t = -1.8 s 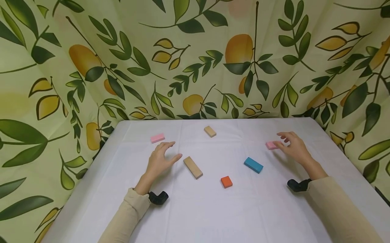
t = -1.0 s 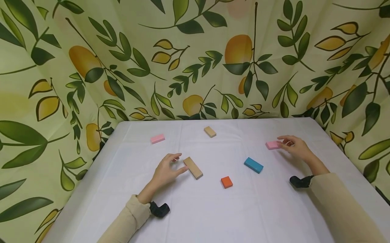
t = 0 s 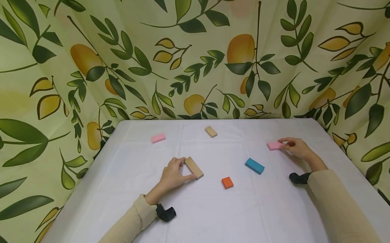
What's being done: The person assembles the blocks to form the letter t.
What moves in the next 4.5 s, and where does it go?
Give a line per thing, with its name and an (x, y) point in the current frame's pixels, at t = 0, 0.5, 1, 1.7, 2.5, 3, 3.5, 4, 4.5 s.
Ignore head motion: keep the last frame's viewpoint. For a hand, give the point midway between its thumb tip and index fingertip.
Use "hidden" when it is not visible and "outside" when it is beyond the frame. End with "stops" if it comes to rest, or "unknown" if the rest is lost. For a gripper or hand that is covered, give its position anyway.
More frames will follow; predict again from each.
long wooden block: (194, 167) (194, 167) (195, 167) (195, 165) (201, 162) (206, 162) (208, 160) (211, 160) (213, 159)
left hand: (192, 169) (194, 171) (194, 171) (195, 168) (201, 164) (206, 164) (209, 162) (212, 161) (214, 160)

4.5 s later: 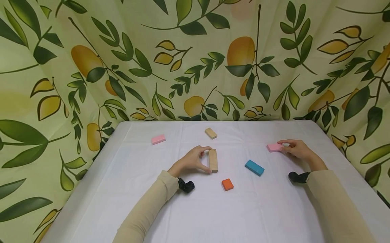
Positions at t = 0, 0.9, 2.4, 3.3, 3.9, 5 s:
pink rectangular block: (275, 147) (275, 147) (276, 147) (276, 148) (273, 147) (262, 148)
right hand: (283, 147) (283, 146) (282, 147) (282, 148) (280, 147) (267, 148)

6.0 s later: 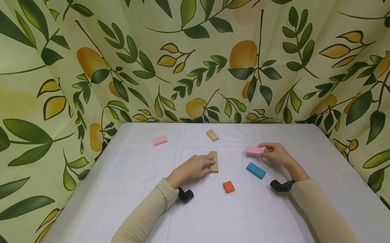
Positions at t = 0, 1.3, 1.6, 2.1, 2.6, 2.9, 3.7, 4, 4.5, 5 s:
pink rectangular block: (255, 151) (245, 152) (242, 152) (238, 152) (234, 153) (232, 153) (227, 150) (225, 149) (223, 148) (222, 147)
right hand: (260, 151) (250, 152) (248, 152) (243, 153) (239, 153) (238, 153) (232, 150) (231, 150) (229, 148) (228, 147)

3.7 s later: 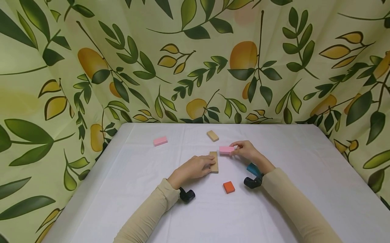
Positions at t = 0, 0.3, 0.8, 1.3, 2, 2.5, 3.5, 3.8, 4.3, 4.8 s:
right hand: (233, 150) (231, 150) (229, 148) (228, 148) (226, 149) (226, 149) (226, 150) (226, 148) (227, 149) (225, 154)

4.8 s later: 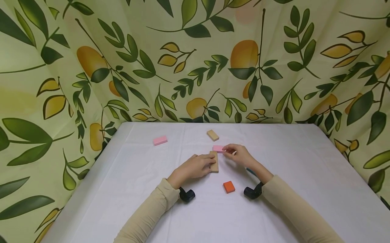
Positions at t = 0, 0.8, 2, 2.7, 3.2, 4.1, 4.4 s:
left hand: (215, 167) (211, 165) (195, 157) (183, 150) (174, 146) (159, 142) (157, 141)
right hand: (225, 153) (220, 159) (217, 162) stops

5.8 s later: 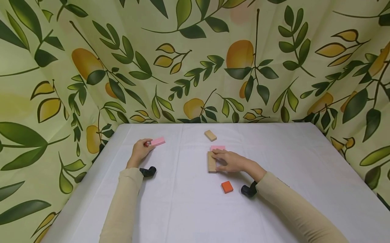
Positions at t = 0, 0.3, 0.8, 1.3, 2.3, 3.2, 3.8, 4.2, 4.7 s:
pink rectangular block: (158, 142) (158, 142) (159, 142) (162, 142) (172, 140) (179, 142) (184, 142) (187, 143) (190, 144)
left hand: (153, 144) (153, 144) (154, 144) (157, 143) (167, 141) (175, 143) (180, 144) (183, 144) (187, 145)

